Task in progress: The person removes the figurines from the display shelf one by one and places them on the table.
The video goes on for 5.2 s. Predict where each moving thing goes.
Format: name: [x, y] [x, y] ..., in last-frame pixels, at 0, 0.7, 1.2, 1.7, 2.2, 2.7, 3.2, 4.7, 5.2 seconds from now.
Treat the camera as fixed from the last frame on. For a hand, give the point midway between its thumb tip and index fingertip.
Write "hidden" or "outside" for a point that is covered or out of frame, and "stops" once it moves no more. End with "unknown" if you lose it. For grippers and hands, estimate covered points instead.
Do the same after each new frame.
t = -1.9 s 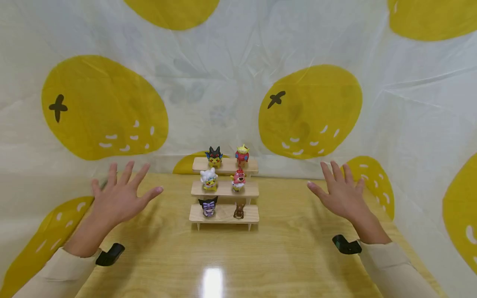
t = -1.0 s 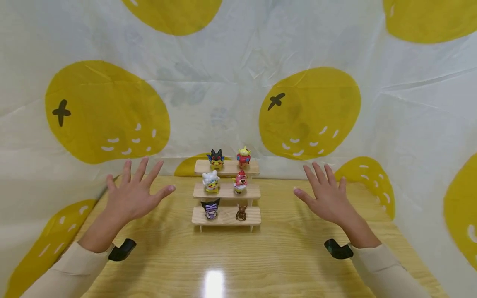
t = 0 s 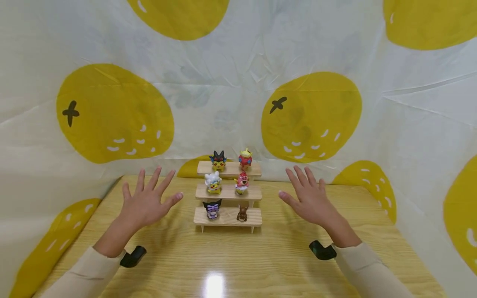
right hand: [289, 181] [279, 181] [275, 178] [271, 176] [267, 172] [265, 167] [262, 161] [250, 156] [247, 155]

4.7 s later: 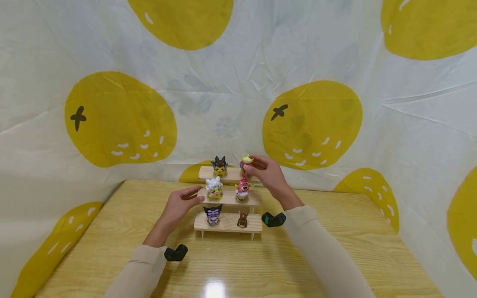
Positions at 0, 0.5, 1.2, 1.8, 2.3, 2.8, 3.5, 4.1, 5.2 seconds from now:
red figurine with pale yellow top: [247, 165] [245, 166] [251, 164] [257, 166] [261, 166] [266, 167] [271, 167] [278, 169] [288, 175]
right hand: [251, 162] [248, 161] [255, 161] [260, 161] [265, 162] [269, 163] [276, 164] [282, 165] [292, 172]

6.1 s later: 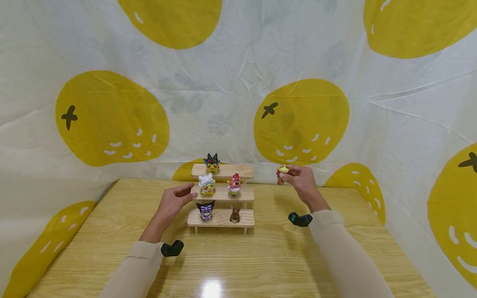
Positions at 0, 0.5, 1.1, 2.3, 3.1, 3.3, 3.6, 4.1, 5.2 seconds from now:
red figurine with pale yellow top: [282, 175] [284, 176] [287, 179] [290, 183] [291, 185] [290, 185] [291, 186] [292, 187] [292, 190]
right hand: [287, 171] [289, 173] [291, 175] [294, 179] [296, 181] [295, 182] [296, 183] [297, 184] [297, 188]

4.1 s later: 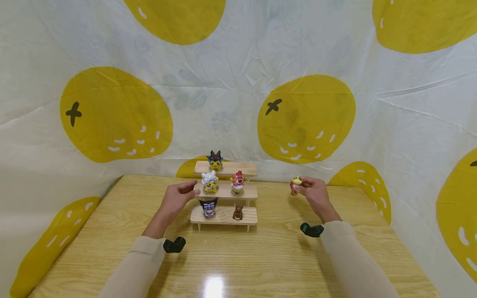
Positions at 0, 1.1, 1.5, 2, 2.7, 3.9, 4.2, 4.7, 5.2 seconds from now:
red figurine with pale yellow top: [296, 185] [296, 188] [294, 189] [292, 191] [291, 192] stops
right hand: [301, 182] [300, 186] [299, 187] [297, 188] [296, 189] stops

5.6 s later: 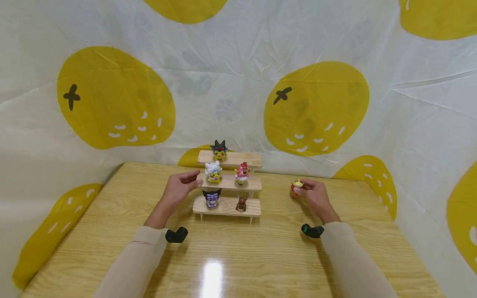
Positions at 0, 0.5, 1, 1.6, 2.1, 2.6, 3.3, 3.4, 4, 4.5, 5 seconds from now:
right hand: [302, 185] [302, 185] [302, 186] [305, 181] [307, 172] [302, 166] [292, 160] [291, 160] [280, 158] [272, 156] [262, 154]

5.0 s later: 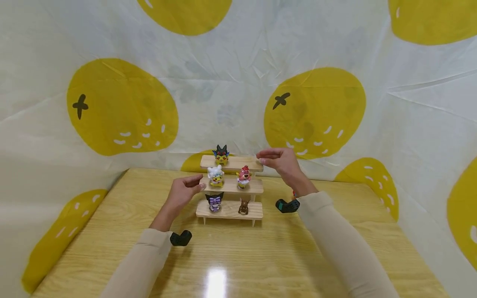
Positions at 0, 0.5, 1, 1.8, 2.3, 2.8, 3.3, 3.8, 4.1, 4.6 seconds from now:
yellow figurine with black eared hat: [221, 155] [221, 155] [221, 155] [221, 155] [221, 156] [221, 155] [223, 153] [229, 151] [233, 151] [239, 151]
right hand: [263, 157] [256, 154] [248, 150] [233, 147] [226, 151] [222, 155] [226, 153] [231, 151] [235, 151] [242, 151]

